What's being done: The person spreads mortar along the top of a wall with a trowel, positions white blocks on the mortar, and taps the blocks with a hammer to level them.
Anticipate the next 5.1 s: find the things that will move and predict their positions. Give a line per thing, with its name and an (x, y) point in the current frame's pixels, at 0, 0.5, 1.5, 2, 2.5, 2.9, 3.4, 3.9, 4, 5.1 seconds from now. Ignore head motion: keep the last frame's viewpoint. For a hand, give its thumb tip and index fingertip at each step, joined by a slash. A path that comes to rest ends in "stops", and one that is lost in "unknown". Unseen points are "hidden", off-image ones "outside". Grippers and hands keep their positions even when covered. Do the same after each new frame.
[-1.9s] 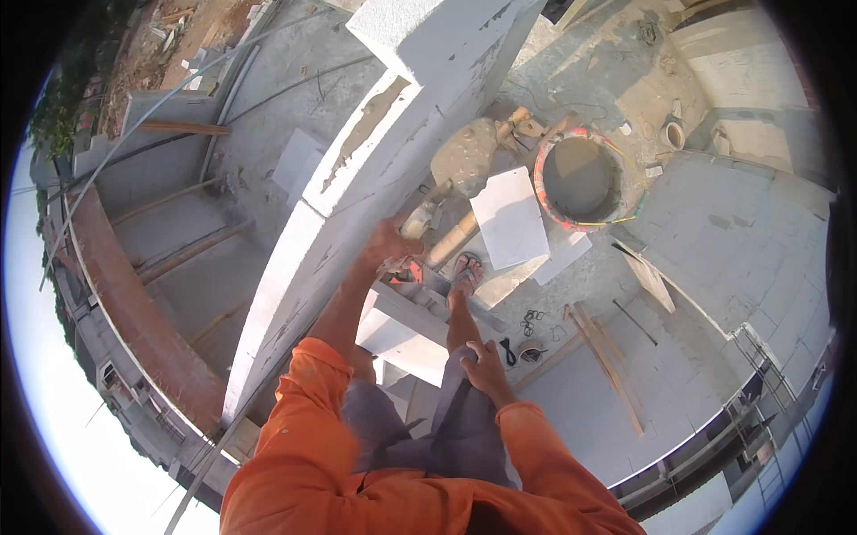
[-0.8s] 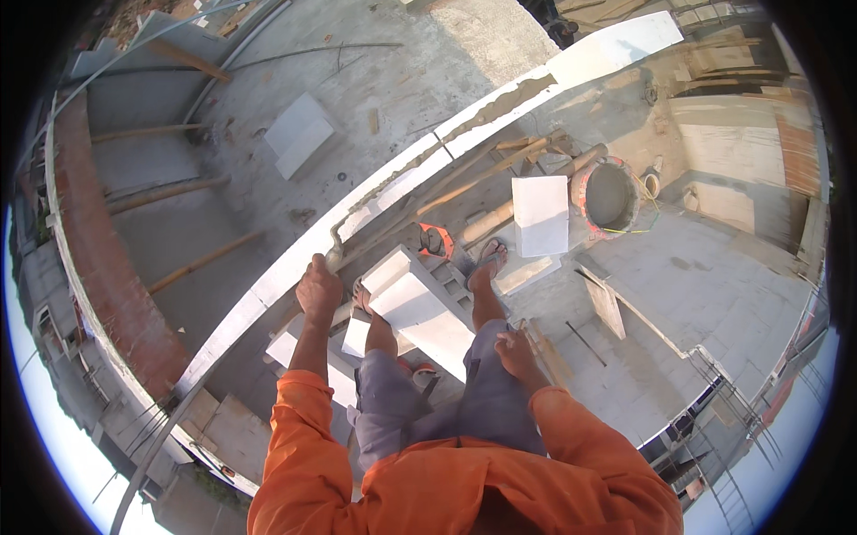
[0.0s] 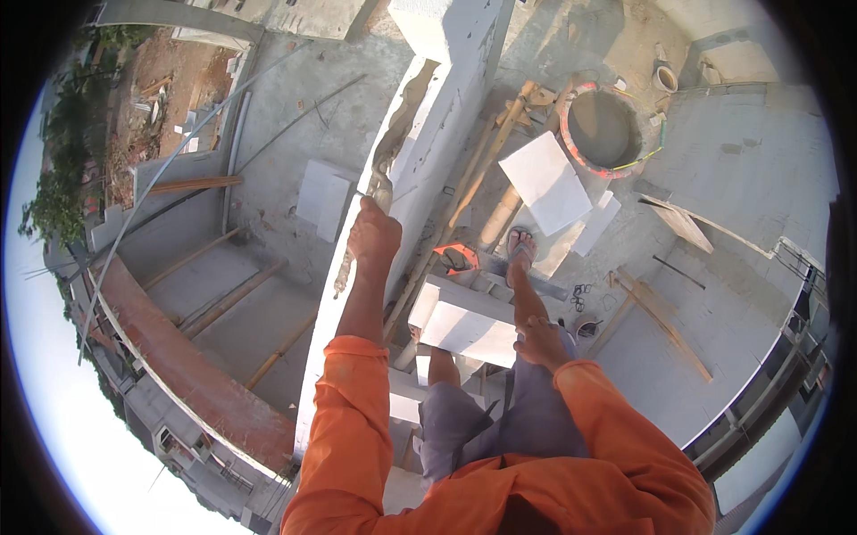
mortar trowel: (384, 167) (375, 143) (603, 148) (457, 172) (330, 338) (328, 360) (342, 287) (559, 135) (583, 128) (417, 179)
left hand: (382, 222)/(371, 212) (384, 210)/(370, 200) (580, 183)/(574, 176) (449, 254)/(435, 236) (337, 372)/(327, 369) (333, 392)/(328, 390) (349, 324)/(339, 317) (530, 181)/(521, 168) (555, 165)/(547, 152) (416, 266)/(411, 248)

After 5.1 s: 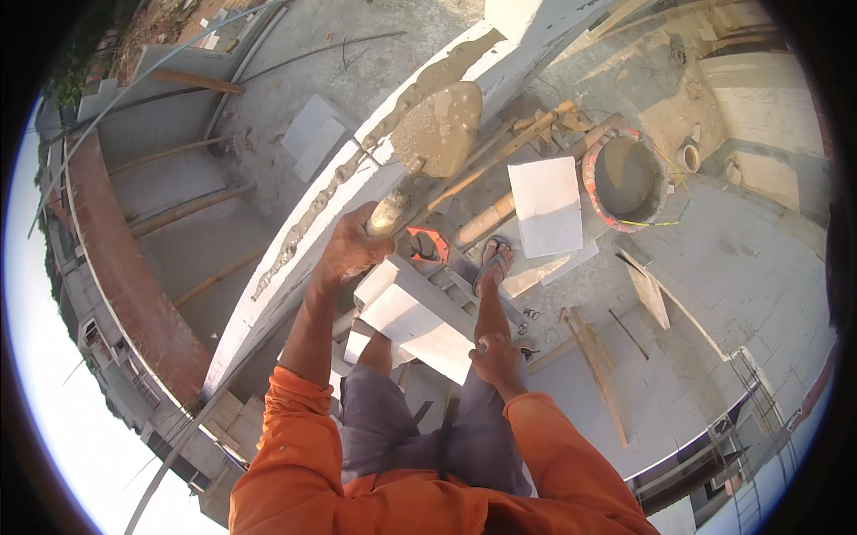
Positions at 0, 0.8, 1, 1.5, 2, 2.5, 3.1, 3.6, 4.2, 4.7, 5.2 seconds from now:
mortar trowel: (426, 150) (300, 267) (460, 200) (610, 180) (602, 185) (431, 56) (312, 188) (318, 211) (306, 240) (265, 279) (582, 178)
left hand: (389, 246)/(389, 224) (306, 309)/(296, 297) (429, 252)/(420, 230) (589, 198)/(585, 188) (548, 243)/(550, 221) (394, 116)/(380, 84) (308, 268)/(290, 237) (324, 281)/(302, 253) (317, 300)/(301, 290) (276, 327)/(267, 321) (536, 207)/(537, 189)

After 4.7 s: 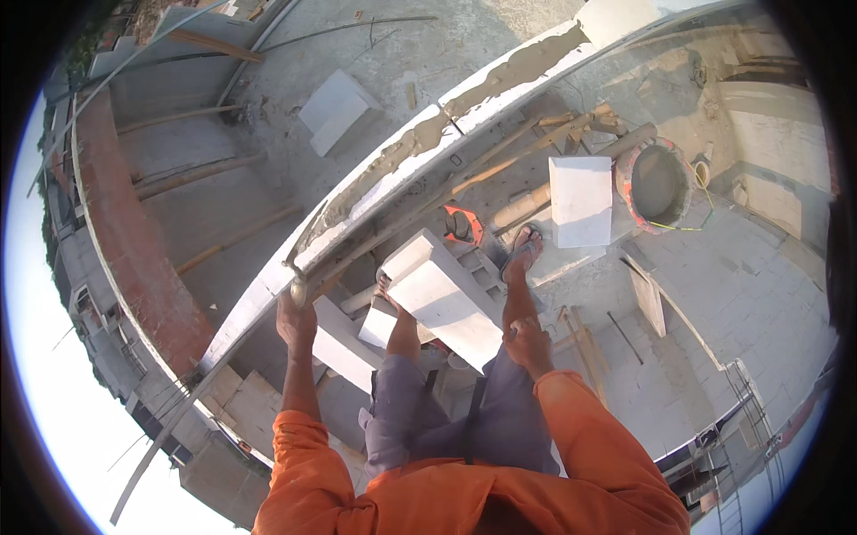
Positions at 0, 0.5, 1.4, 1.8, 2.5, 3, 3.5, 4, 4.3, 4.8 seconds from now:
mortar trowel: (297, 247) (619, 177) (637, 188) (570, 83) (646, 39) (659, 179) (637, 197) (626, 194) hidden hidden
left hand: (304, 300)/(295, 293) (577, 199)/(579, 182) (598, 242)/(596, 230) (594, 158)/(590, 155) (734, 107)/(683, 78) (626, 242)/(630, 202) (625, 237)/(633, 223) (564, 288)/(565, 270) (423, 326)/(418, 324) (413, 317)/(428, 313)
right hand: (508, 335)/(514, 329) (504, 333)/(509, 325) (519, 328)/(525, 318) (583, 353)/(586, 347) (585, 375)/(583, 372) (533, 336)/(537, 323) (513, 341)/(522, 322) (512, 347)/(521, 329) (507, 328)/(513, 317) (493, 290)/(492, 286)

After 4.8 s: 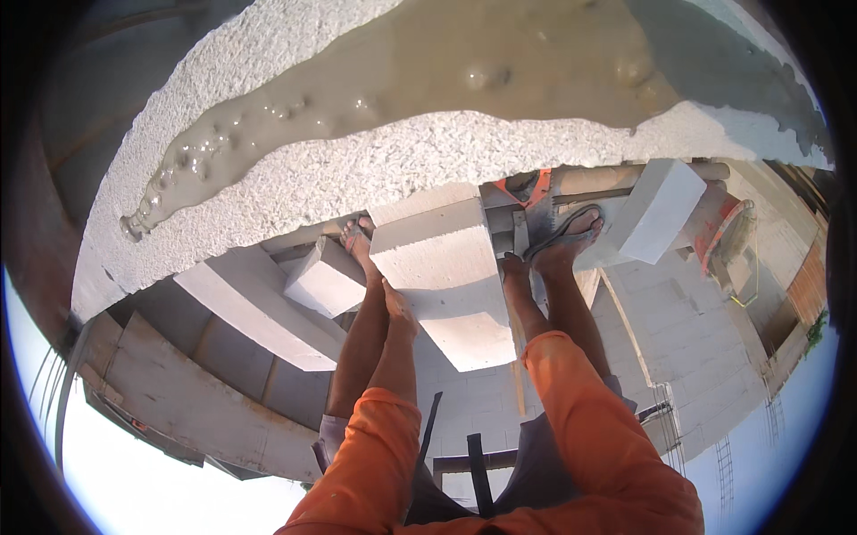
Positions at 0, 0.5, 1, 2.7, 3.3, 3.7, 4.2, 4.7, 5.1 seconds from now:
white concrete block: (445, 278) (453, 252) (454, 250) (734, 415) hidden hidden hidden hidden hidden
left hand: (383, 277)/(400, 269) (379, 232)/(382, 228) (385, 237)/(391, 234) outside unknown
right hand: (501, 263)/(498, 254) (550, 236)/(532, 224) (519, 246)/(501, 243) (607, 359)/(590, 346) (571, 424)/(562, 418) (582, 426)/(573, 420) (580, 422)/(572, 416) (588, 424)/(578, 417) (629, 398)/(619, 389)

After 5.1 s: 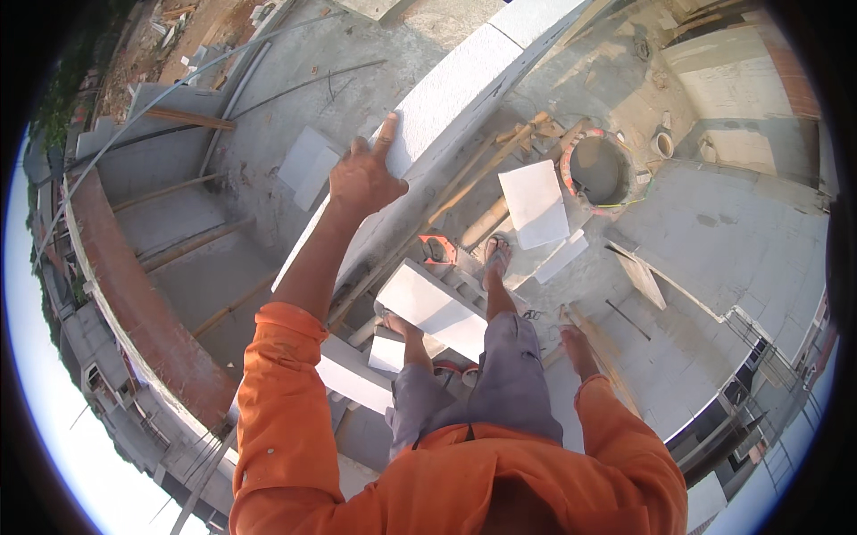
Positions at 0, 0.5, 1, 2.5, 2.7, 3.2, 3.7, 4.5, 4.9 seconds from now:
white concrete block: (449, 102) (397, 156) (385, 178) (351, 217) (361, 205) (351, 214) (346, 205) (353, 211) (353, 211)
left hand: (399, 188)/(390, 116) (354, 248)/(309, 185) (327, 283)/(307, 231) (404, 448)/(406, 449) (383, 428)/(384, 424) (381, 440)/(382, 436) (410, 458)/(410, 454) (367, 488)/(369, 485) (304, 489)/(310, 487)
right hand: (563, 329)/(558, 327) (401, 97)/(394, 66) (389, 113)/(398, 97) (327, 251)/(302, 217) (332, 247)/(306, 212) (333, 247)/(306, 214) (320, 241)/(292, 206) (451, 331)/(453, 318) (407, 382)/(412, 372)

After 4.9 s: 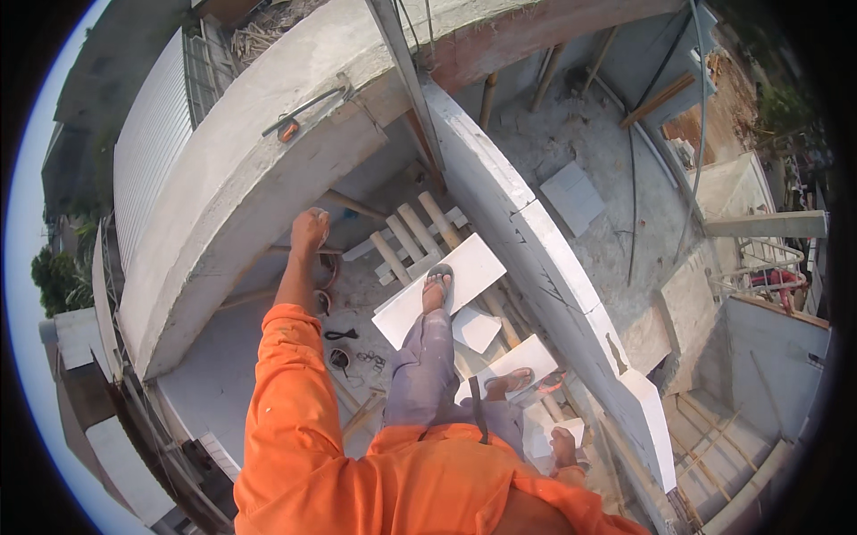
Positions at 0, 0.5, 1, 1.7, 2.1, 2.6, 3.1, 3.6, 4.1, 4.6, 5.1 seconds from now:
claw hammer: (308, 104) (320, 104) (309, 104) (446, 328) (584, 384) (656, 406) (653, 404) (652, 399) (646, 399) (637, 392) (617, 399)
left hand: (326, 216)/(324, 221) (307, 118)/(298, 112) (309, 109)/(296, 116) (425, 338)/(407, 336) (567, 381)/(545, 382) (642, 407)/(626, 398) (640, 406)/(625, 394) (638, 403)/(622, 388) (633, 398)/(618, 386) (624, 386)/(608, 395) (608, 391)/(600, 405)
right hand: (552, 433)/(551, 430) (527, 432)/(527, 431) (523, 421)/(521, 424) (579, 454)/(583, 453) (665, 424)/(673, 424) (661, 413)/(657, 413) stops

